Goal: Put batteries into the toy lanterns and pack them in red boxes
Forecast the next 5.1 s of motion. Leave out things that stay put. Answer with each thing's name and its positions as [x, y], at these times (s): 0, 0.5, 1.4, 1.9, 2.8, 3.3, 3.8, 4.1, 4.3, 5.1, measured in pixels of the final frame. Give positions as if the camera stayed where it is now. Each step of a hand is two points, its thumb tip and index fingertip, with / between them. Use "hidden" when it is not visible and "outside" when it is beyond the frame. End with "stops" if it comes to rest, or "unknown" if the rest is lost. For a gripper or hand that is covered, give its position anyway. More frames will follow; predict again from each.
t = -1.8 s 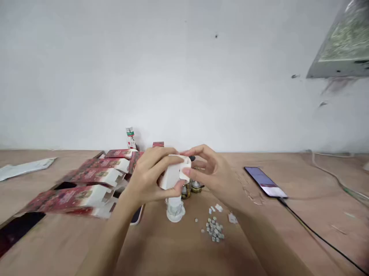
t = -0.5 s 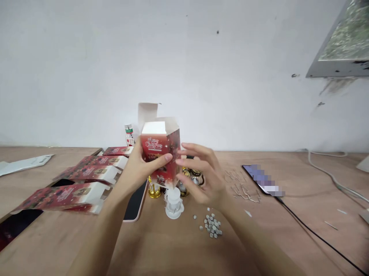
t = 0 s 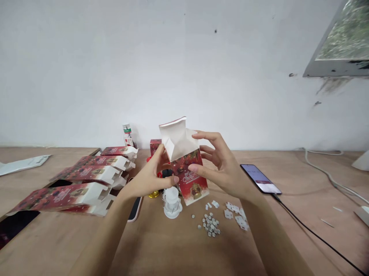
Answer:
red Christmas cardboard box: [184, 167] [187, 164] [142, 214] [169, 214] [187, 216] [181, 219] [186, 220] stops
white toy lantern: [172, 202] [172, 202] [176, 204] [193, 203] [191, 220] [190, 219] [188, 218] [188, 218] [188, 218] hidden
left hand: [185, 181]/[183, 147] [182, 176]/[167, 125] [140, 221]/[115, 208] [192, 238]/[173, 198] [184, 240]/[177, 206] [177, 242]/[172, 205] unknown
right hand: [190, 166]/[192, 138] [187, 171]/[194, 143] [172, 211]/[170, 189] [205, 194]/[197, 156] [187, 209]/[188, 215] [177, 210]/[179, 168] [189, 197]/[169, 195] [187, 202]/[172, 197] [188, 212]/[175, 204] [192, 246]/[177, 215]

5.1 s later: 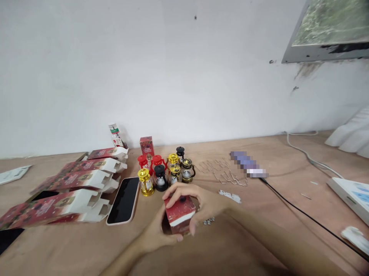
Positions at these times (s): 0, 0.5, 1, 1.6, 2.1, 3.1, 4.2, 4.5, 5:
red Christmas cardboard box: [181, 215] [178, 215] [187, 188] [162, 145] stops
bronze toy lantern: [187, 171] [187, 171] [187, 171] [187, 171] [187, 171] [210, 165] [199, 185] [197, 188] [195, 189]
left hand: [183, 240]/[180, 200] [180, 237]/[179, 196] [188, 255]/[186, 207] [189, 250]/[186, 212] [186, 251]/[186, 213] [209, 225]/[200, 195] [185, 210]/[185, 208] [180, 211]/[182, 211] [180, 211]/[182, 213]
right hand: [186, 240]/[169, 213] [179, 222]/[165, 213] [200, 198]/[183, 167] [158, 143]/[157, 132] [167, 137]/[162, 126] [214, 168]/[213, 170] [190, 192]/[193, 183] stops

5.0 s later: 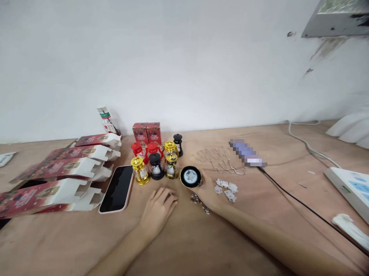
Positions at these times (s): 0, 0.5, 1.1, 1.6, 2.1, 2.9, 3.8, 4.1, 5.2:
bronze toy lantern: [191, 178] [188, 183] [182, 197] [182, 199] [187, 189] [189, 186] [186, 190] stops
left hand: [175, 200]/[177, 201] [182, 216]/[188, 215] [175, 207]/[179, 207] [176, 205]/[179, 205] [171, 201]/[173, 201] [167, 199]/[167, 203] [187, 186]/[186, 189] [178, 186]/[181, 187] [167, 189]/[173, 190]
right hand: [185, 182]/[187, 173] [189, 188]/[185, 175] [190, 195]/[179, 185] [190, 197]/[177, 188] [186, 193]/[182, 181] [187, 191]/[184, 179] [187, 194]/[181, 183] stops

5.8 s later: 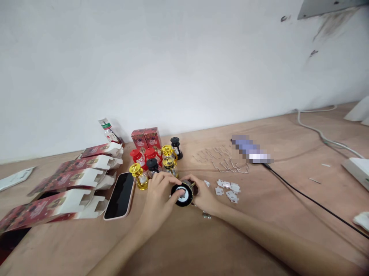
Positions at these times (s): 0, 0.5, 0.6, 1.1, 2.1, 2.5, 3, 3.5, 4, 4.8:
bronze toy lantern: [184, 193] [189, 204] [191, 211] [154, 205] [154, 203] [154, 203] [157, 208] [157, 208] [159, 208] [160, 209]
pile of silver button batteries: [206, 215] [206, 215] [206, 215] [206, 215] [192, 204] [192, 206] stops
white plastic battery cover: hidden hidden hidden hidden hidden hidden hidden hidden [230, 185] [158, 211]
left hand: [180, 188]/[180, 187] [197, 224]/[189, 185] [196, 232]/[191, 192] [164, 208]/[156, 195] [162, 208]/[154, 195] [162, 207]/[154, 194] [164, 209]/[155, 196] [163, 208]/[154, 196] [163, 209]/[155, 196] [165, 212]/[158, 199]
right hand: [188, 196]/[181, 186] [185, 202]/[183, 189] [183, 209]/[181, 194] [227, 211]/[215, 196] [199, 235]/[192, 203] [196, 234]/[188, 204] [175, 214]/[172, 199] [192, 190]/[189, 194] [224, 184]/[221, 183] [164, 222]/[154, 220]

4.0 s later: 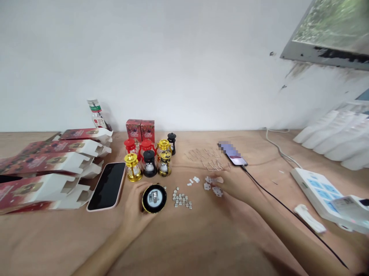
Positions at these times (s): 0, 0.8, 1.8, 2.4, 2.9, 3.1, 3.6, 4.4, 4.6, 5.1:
bronze toy lantern: [154, 199] [155, 201] [156, 203] [154, 202] [160, 207] [160, 206] [160, 205] [149, 201] [149, 202] [150, 204]
white plastic battery cover: [216, 182] [158, 200] [160, 202] [160, 197] [170, 207] [170, 205] [170, 205] [152, 209] [151, 210] [153, 212]
left hand: [157, 200]/[151, 187] [158, 204]/[154, 190] [157, 210]/[156, 192] [159, 208]/[153, 192] [160, 209]/[160, 193] [160, 208]/[161, 192] [156, 204]/[162, 190] [150, 198]/[153, 184] [152, 199]/[154, 186] [154, 203]/[157, 188]
right hand: [212, 181]/[208, 181] [163, 210]/[154, 208] [166, 210]/[159, 210] [160, 217]/[161, 204] [170, 215]/[168, 203] [170, 217]/[168, 204] [170, 214]/[168, 205] [164, 242]/[158, 248] [166, 239]/[159, 243] [166, 235]/[160, 240]

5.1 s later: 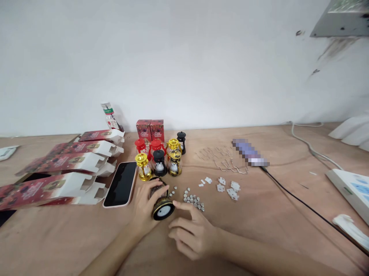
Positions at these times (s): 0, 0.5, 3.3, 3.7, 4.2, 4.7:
bronze toy lantern: [161, 203] [162, 203] [163, 207] [166, 206] [166, 205] [172, 208]
white plastic battery cover: [164, 211] [165, 211] [166, 213] [170, 210] [170, 210] [179, 213]
left hand: [165, 201]/[168, 187] [165, 202]/[168, 188] [164, 205]/[164, 192] [163, 206]/[165, 190] [161, 205]/[166, 191] [160, 214]/[176, 195]
right hand: [177, 235]/[172, 239] [177, 236]/[171, 239] [202, 183]/[197, 176] [201, 185]/[195, 185] [203, 185]/[198, 187] [203, 184]/[198, 188]

